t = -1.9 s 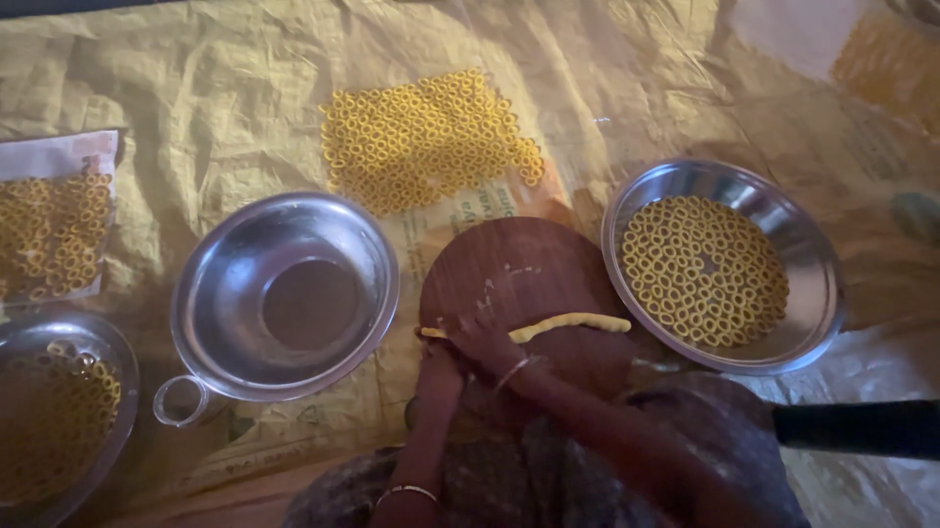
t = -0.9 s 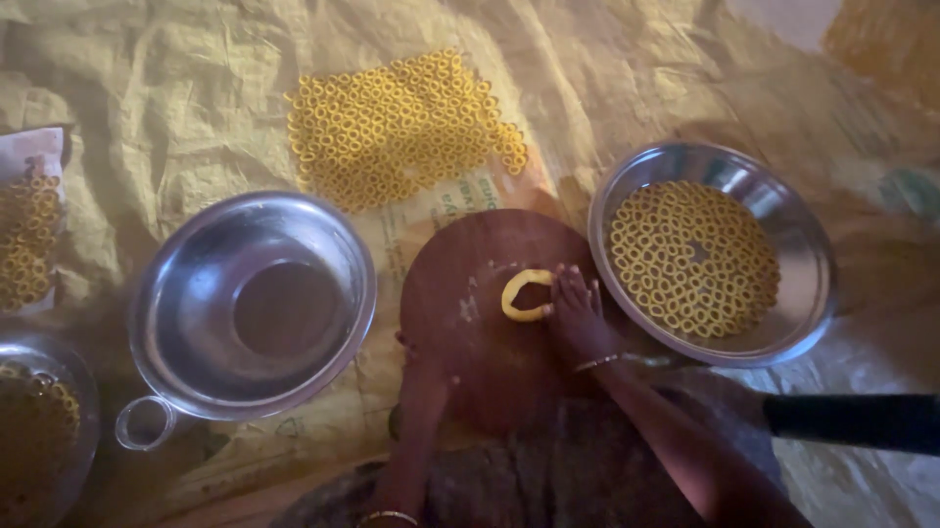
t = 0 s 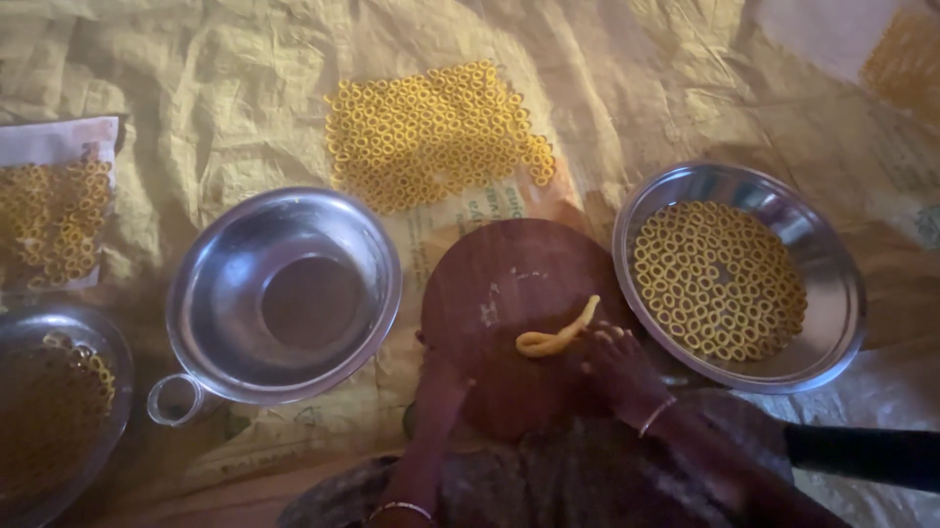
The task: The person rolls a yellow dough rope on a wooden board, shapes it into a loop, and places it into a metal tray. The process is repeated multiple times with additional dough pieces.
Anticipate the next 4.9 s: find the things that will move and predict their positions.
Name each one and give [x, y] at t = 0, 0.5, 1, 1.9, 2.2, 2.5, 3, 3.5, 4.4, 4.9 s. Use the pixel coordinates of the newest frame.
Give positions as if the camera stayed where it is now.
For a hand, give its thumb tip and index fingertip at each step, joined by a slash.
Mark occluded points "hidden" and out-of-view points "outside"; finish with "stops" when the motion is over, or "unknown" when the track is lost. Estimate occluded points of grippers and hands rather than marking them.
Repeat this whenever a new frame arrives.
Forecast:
yellow dough rope: [560, 336] [538, 272] [544, 320] [530, 304] [535, 329] [505, 276] [522, 318] [526, 327] [534, 344] [510, 285]
left hand: [473, 381]/[444, 355] [471, 384]/[450, 357] [472, 379]/[416, 339] [464, 373]/[434, 345] [474, 382]/[432, 348] [468, 374]/[451, 359] [459, 365]/[440, 347] [470, 384]/[437, 352] [471, 384]/[431, 341] [470, 384]/[414, 343]
right hand: [586, 370]/[583, 337] [491, 259]/[491, 222] [504, 347]/[503, 307] [486, 339]/[477, 308] [509, 386]/[491, 356] [441, 287]/[430, 256] [481, 373]/[462, 345] [523, 359]/[505, 338] [561, 375]/[554, 341] [504, 254]/[499, 221]

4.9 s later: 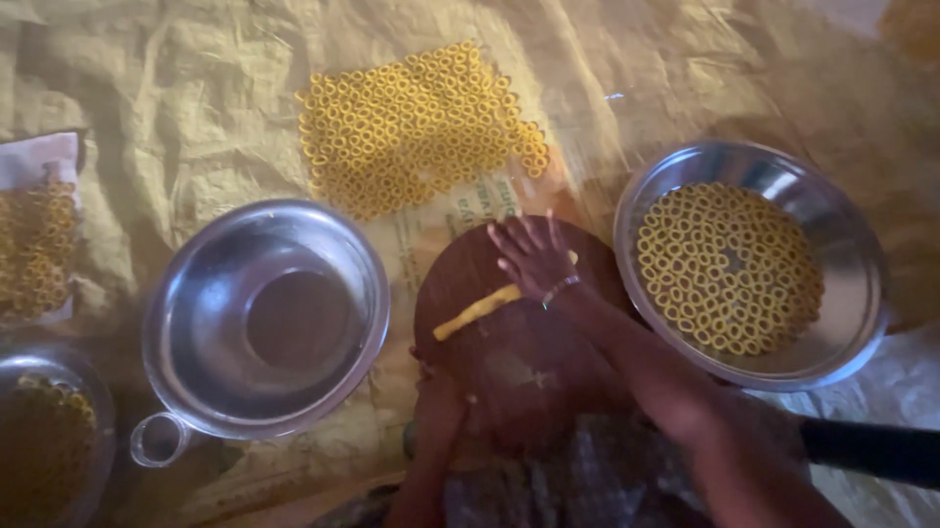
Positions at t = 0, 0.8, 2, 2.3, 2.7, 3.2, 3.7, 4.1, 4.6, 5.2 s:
yellow dough rope: [507, 295] [540, 365] [529, 354] [509, 297] [520, 340] [502, 300] [508, 307] [529, 354] [503, 297] [533, 360]
left hand: [472, 399]/[410, 360] [467, 390]/[436, 360] [469, 400]/[406, 356] [467, 397]/[404, 354] [471, 397]/[410, 352] [466, 397]/[427, 373] [469, 398]/[440, 381] [468, 397]/[421, 356] [468, 398]/[418, 368] [467, 397]/[416, 352]
right hand: [499, 262]/[491, 227] [605, 363]/[592, 330] [590, 338]/[586, 300] [547, 257]/[552, 220] [587, 367]/[592, 323] [520, 299]/[520, 263] [527, 315]/[528, 275] [544, 377]/[533, 343] [476, 278]/[478, 236] [546, 388]/[532, 351]

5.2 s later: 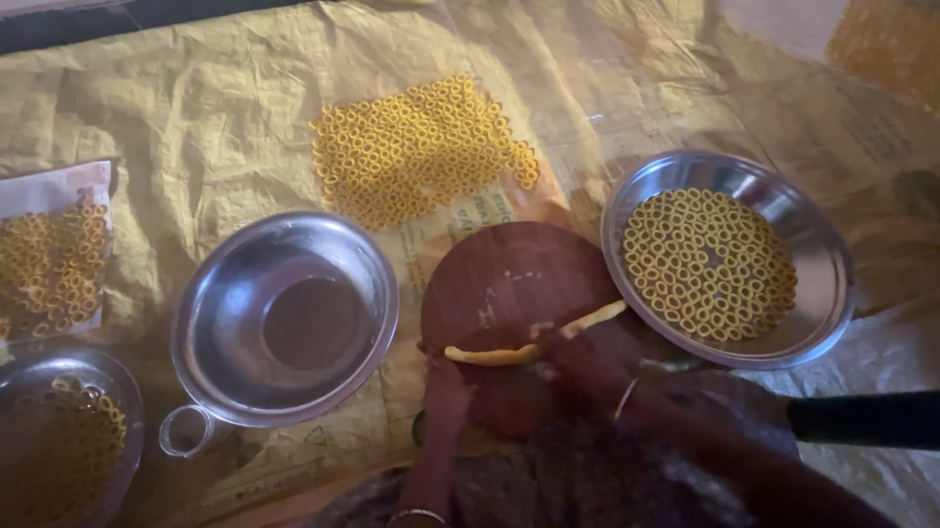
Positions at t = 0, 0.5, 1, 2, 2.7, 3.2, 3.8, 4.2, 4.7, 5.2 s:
yellow dough rope: [536, 345] [508, 277] [534, 349] [520, 335] [520, 295] [510, 314] [501, 312] [522, 339] [502, 270] [546, 346]
left hand: [476, 385]/[427, 344] [476, 388]/[436, 362] [478, 388]/[448, 363] [462, 375]/[438, 358] [471, 375]/[443, 353] [475, 385]/[445, 354] [472, 381]/[433, 354] [478, 387]/[454, 366] [476, 391]/[447, 363] [474, 389]/[440, 361]
right hand: [549, 370]/[535, 337] [462, 263]/[465, 231] [535, 395]/[522, 356] [477, 373]/[462, 342] [523, 292]/[531, 246] [559, 302]/[556, 298] [526, 322]/[524, 287] [548, 355]/[539, 329] [492, 243]/[491, 210] [599, 366]/[581, 335]

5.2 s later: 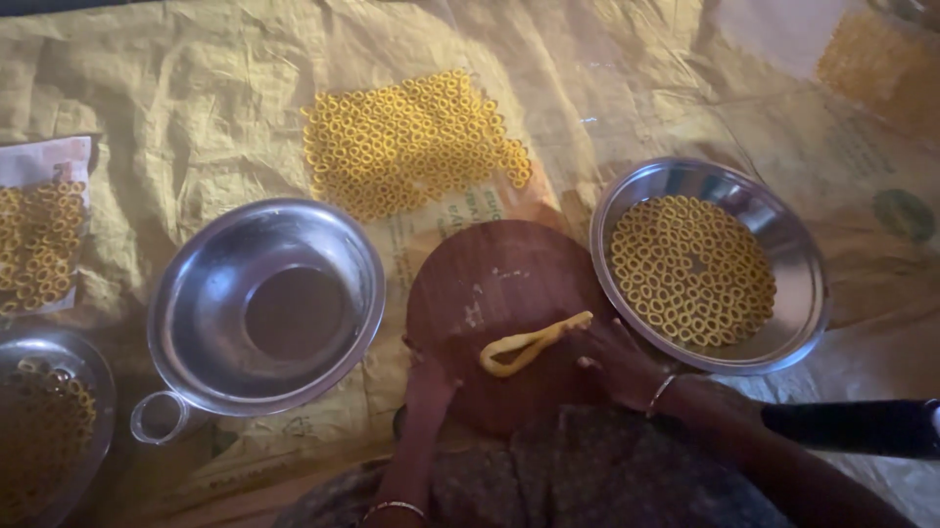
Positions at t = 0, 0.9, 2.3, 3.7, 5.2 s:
yellow dough rope: [535, 342] [518, 301] [527, 342] [502, 298] [506, 315]
left hand: [460, 383]/[427, 354] [457, 379]/[412, 349] [459, 368]/[404, 345] [458, 377]/[414, 342] [459, 381]/[414, 352]
right hand: [585, 364]/[570, 332] [492, 302]/[487, 270] [495, 410]/[471, 379] [460, 308]/[448, 276] [499, 332]/[510, 286]

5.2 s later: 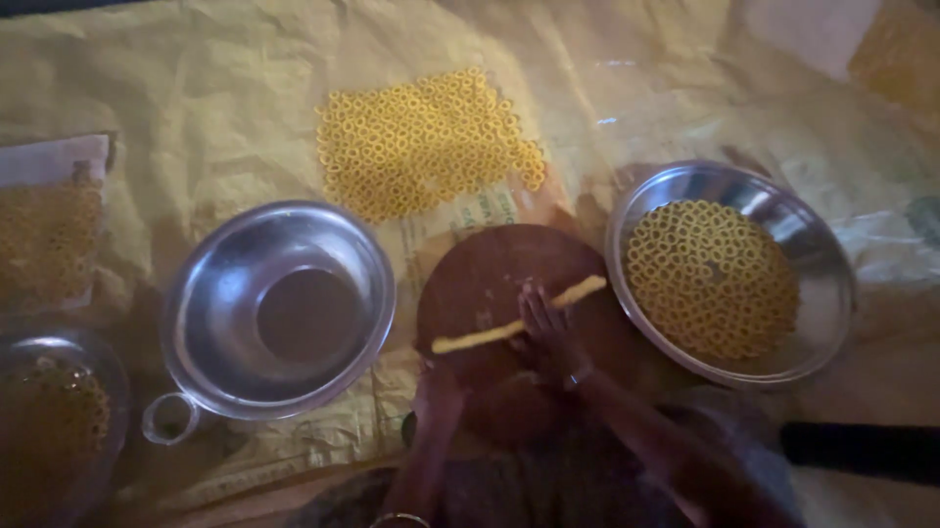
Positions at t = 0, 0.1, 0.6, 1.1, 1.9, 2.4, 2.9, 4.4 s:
yellow dough rope: [520, 326] [530, 340] [513, 287] [526, 325] [512, 284] [518, 324] [505, 280] [527, 320]
left hand: [471, 390]/[427, 360] [473, 389]/[432, 354] [463, 387]/[413, 355] [469, 389]/[427, 353] [465, 387]/[421, 357] [466, 387]/[433, 345] [466, 390]/[418, 358] [503, 341]/[503, 316]
right hand: [513, 343]/[524, 296] [543, 377]/[543, 330] [503, 282]/[502, 247] [538, 357]/[549, 312] [526, 265]/[548, 232] [557, 346]/[560, 306] [532, 271]/[558, 235] [625, 325]/[627, 307]

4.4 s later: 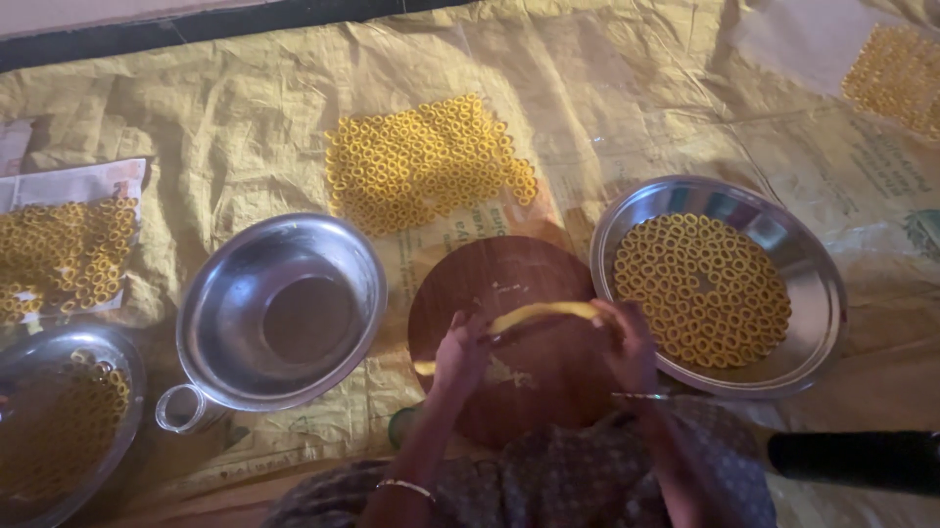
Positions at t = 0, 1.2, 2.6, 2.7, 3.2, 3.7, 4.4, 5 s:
yellow dough rope: [507, 318] [521, 296] [519, 287] [518, 298] [519, 343] [515, 323] [517, 288] [515, 324]
left hand: [486, 339]/[486, 316] [514, 303]/[506, 263] [513, 271]/[498, 239] [515, 292]/[506, 255] [514, 371]/[515, 329] [523, 380]/[505, 324] [508, 278]/[500, 251] [515, 345]/[515, 307]
right hand: [596, 321]/[597, 305] [526, 273]/[526, 245] [511, 254]/[519, 225] [513, 269]/[519, 239] [519, 373]/[521, 332] [513, 352]/[518, 307] [514, 272]/[515, 243] [516, 329]/[519, 294]

